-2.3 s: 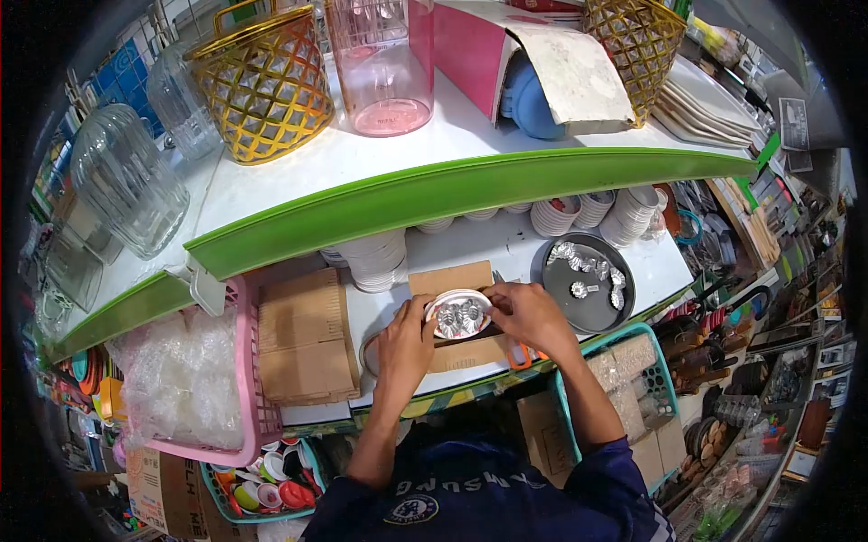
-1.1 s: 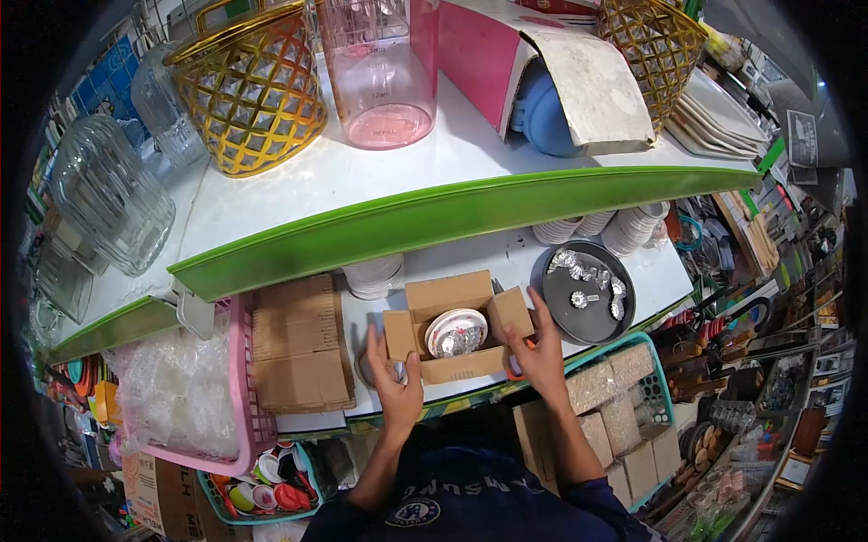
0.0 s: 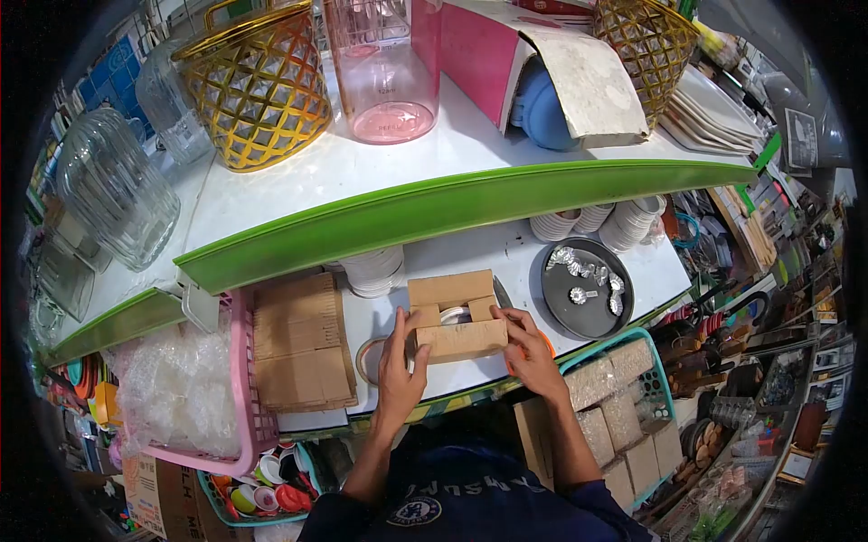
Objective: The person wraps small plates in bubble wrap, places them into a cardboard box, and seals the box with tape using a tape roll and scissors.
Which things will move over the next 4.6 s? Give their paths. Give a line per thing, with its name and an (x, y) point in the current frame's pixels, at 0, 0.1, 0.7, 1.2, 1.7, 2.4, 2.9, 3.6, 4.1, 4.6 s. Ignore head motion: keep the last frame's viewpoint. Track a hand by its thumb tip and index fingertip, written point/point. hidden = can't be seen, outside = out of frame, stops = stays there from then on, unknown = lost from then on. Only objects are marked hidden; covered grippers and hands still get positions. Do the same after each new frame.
clear tape roll: (376, 360) (376, 360) (376, 360) (376, 360) (382, 362) (411, 389) (411, 393) (413, 387) (412, 392) (404, 390)
left hand: (428, 350)/(404, 310) (425, 345)/(400, 304) (425, 347)/(415, 316) (428, 352)/(419, 312) (408, 383)/(400, 370) (437, 426)/(421, 409) (440, 428)/(429, 409) (442, 418)/(433, 407) (438, 418)/(429, 408) (436, 418)/(425, 410)
right hand: (499, 344)/(494, 312) (496, 341)/(494, 311) (492, 340)/(494, 309) (487, 345)/(494, 309) (481, 345)/(494, 307) (429, 422)/(414, 394) (431, 420)/(412, 391) (436, 413)/(419, 396) (438, 417)/(420, 400) (428, 414)/(415, 400)

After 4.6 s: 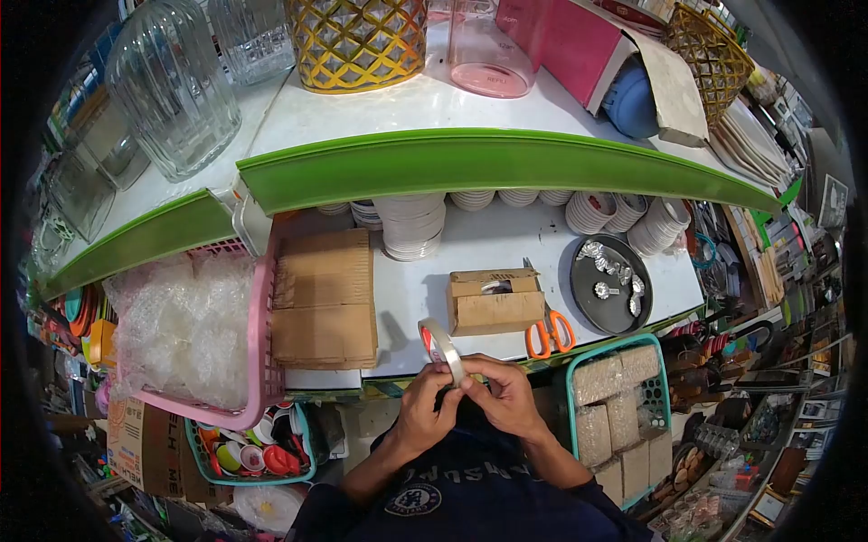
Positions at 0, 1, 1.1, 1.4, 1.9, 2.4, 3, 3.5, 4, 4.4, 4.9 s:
clear tape roll: (442, 352) (429, 349) (429, 348) (431, 348) (431, 347) (433, 353) (436, 365) (440, 362) (437, 361) (427, 361) (422, 366)
right hand: (459, 381)/(446, 365) (452, 378)/(436, 364) (453, 377)/(437, 362) (453, 377)/(437, 361) (452, 379)/(438, 361) (467, 371)/(467, 351) (474, 373)/(476, 366) (475, 379)/(473, 369) (469, 375)/(469, 362) (466, 378)/(465, 364) (456, 376)/(456, 364)

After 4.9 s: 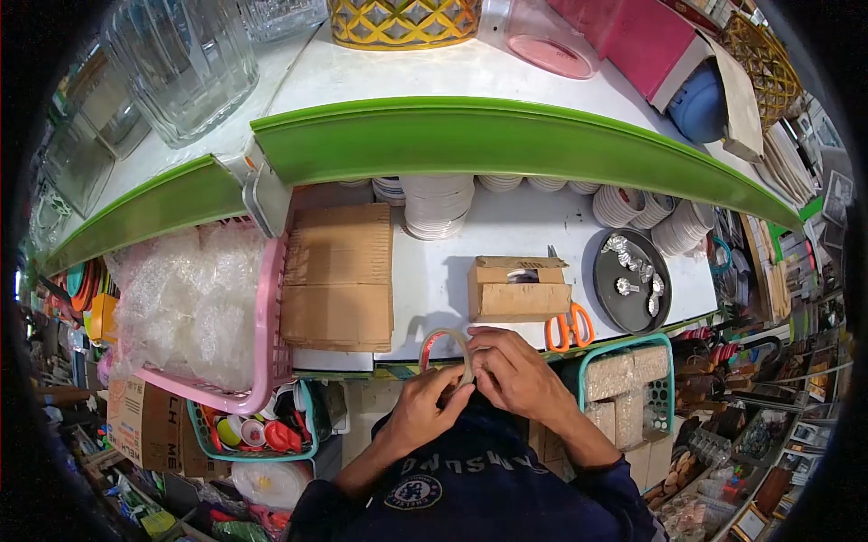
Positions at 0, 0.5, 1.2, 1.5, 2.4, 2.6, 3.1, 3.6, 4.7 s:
clear tape roll: (445, 358) (444, 377) (449, 375) (456, 374) (440, 362) (439, 361) (449, 355) stops
orange-handled scissors: (567, 301) (567, 301) (567, 301) (567, 301) (569, 296) (582, 297) (545, 376) (513, 383) (522, 380)
left hand: (471, 388)/(466, 366) (451, 392)/(449, 358) (465, 379)/(452, 352) (469, 375)/(458, 353) (448, 359)/(453, 362) (446, 356)/(451, 359) (434, 343)/(441, 344) (434, 346)/(440, 347) (450, 357)/(453, 348)
right hand: (478, 368)/(479, 356) (480, 370)/(477, 366) (473, 377)/(471, 371) (479, 384)/(480, 371) (571, 327)/(587, 304) (582, 329)/(591, 305) (565, 413)/(570, 366) (535, 412)/(531, 370) (550, 402)/(542, 363)

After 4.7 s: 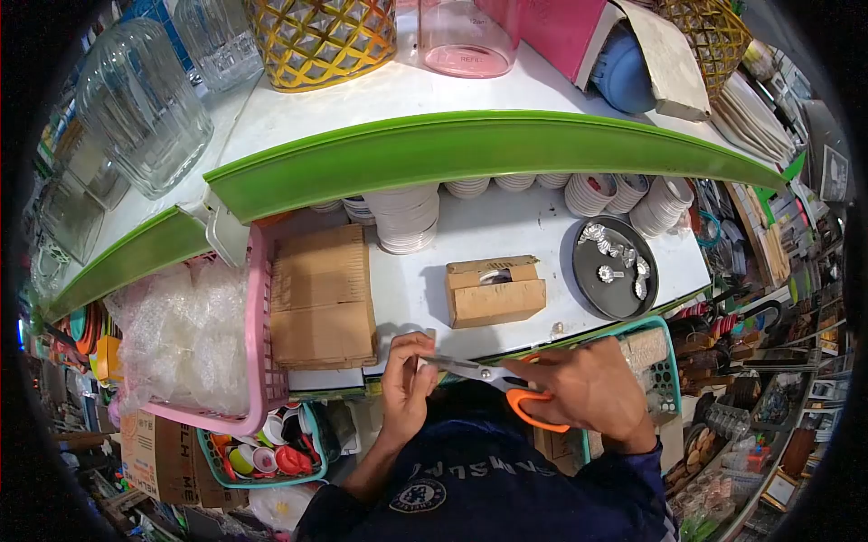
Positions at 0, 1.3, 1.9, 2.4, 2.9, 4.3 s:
clear tape roll: (419, 362) (411, 319) stops
orange-handled scissors: (494, 378) (552, 293) (554, 285) stops
left hand: (429, 363)/(430, 355) (469, 377)/(435, 316) (488, 377)/(460, 315) (455, 299)/(451, 268) (457, 298)/(459, 280) (463, 312)/(455, 293)
right hand: (529, 397)/(515, 360) (561, 316)/(568, 303) (489, 360)/(488, 346) (526, 332)/(529, 322) (523, 336)/(528, 327) (471, 282)/(473, 275)

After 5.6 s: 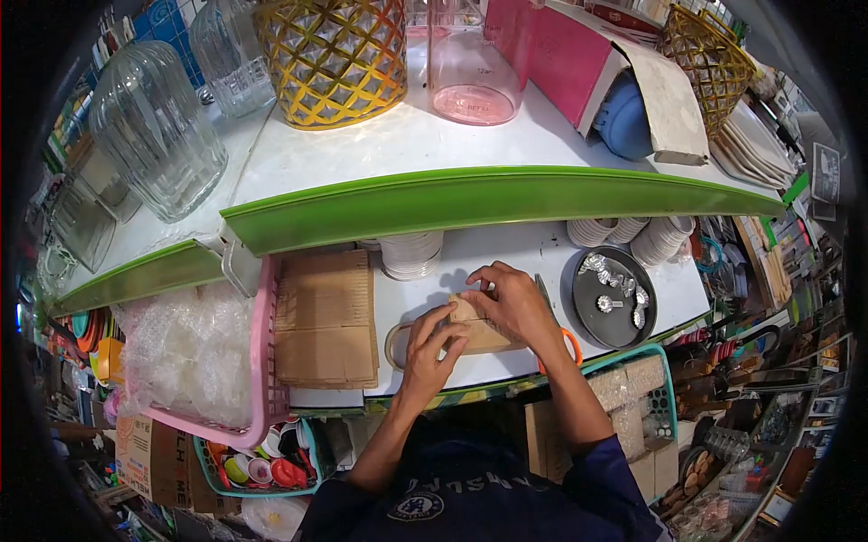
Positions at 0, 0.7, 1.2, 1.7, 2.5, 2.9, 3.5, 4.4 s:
small brown cardboard box: (488, 327) (486, 327) (487, 326) (486, 327) (486, 331) (489, 334) (486, 348) (468, 378)
left hand: (465, 340)/(465, 329) (465, 341)/(466, 327) (465, 341)/(467, 330) (473, 348)/(467, 332) (451, 332)/(460, 320) (442, 377)/(444, 364) (466, 406)/(484, 393) (443, 404)/(446, 386)
right hand: (464, 302)/(475, 281) (464, 306)/(472, 287) (463, 305)/(472, 284) (466, 301)/(468, 283) (463, 311)/(470, 284) (468, 307)/(481, 288) (473, 315)/(479, 308) (487, 345)/(504, 346)

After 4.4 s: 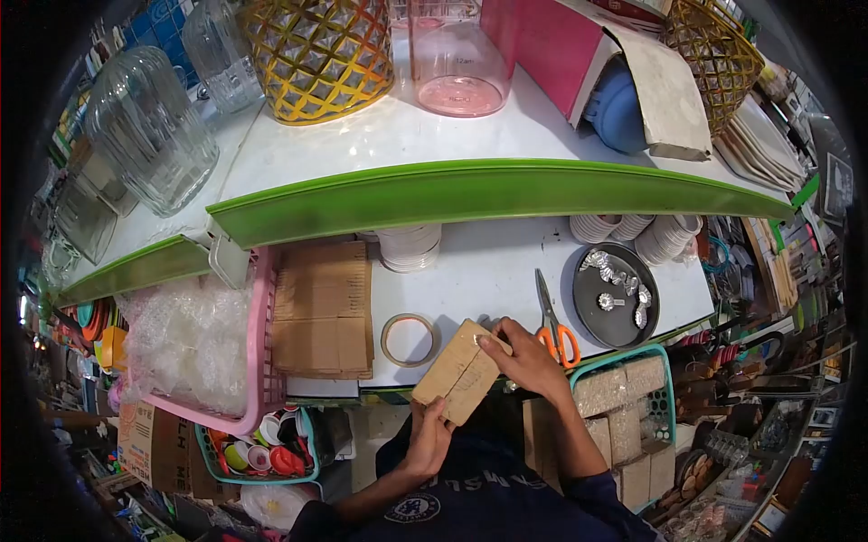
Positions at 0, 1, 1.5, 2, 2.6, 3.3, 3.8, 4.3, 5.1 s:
small brown cardboard box: (461, 373) (474, 379) (455, 399) (373, 434) (278, 395) (263, 370) (311, 356) (463, 325) (572, 314)
bubble wrap sheet: hidden hidden hidden hidden hidden (166, 341) (190, 382) (348, 388) (484, 316)
left hand: (436, 398)/(441, 379) (439, 391)/(424, 365) (412, 409)/(391, 362) (337, 467)/(297, 394) (217, 393)/(205, 371) (165, 366)/(150, 342) (199, 406)/(158, 378) (336, 412)/(328, 405) (478, 360)/(458, 321)
right hand: (481, 340)/(500, 341) (505, 361)/(502, 332) (485, 386)/(477, 349) (406, 417)/(396, 364) (288, 389)/(293, 333) (274, 369)/(281, 322) (328, 359)/(326, 323) (507, 347)/(484, 319) (612, 337)/(588, 314)

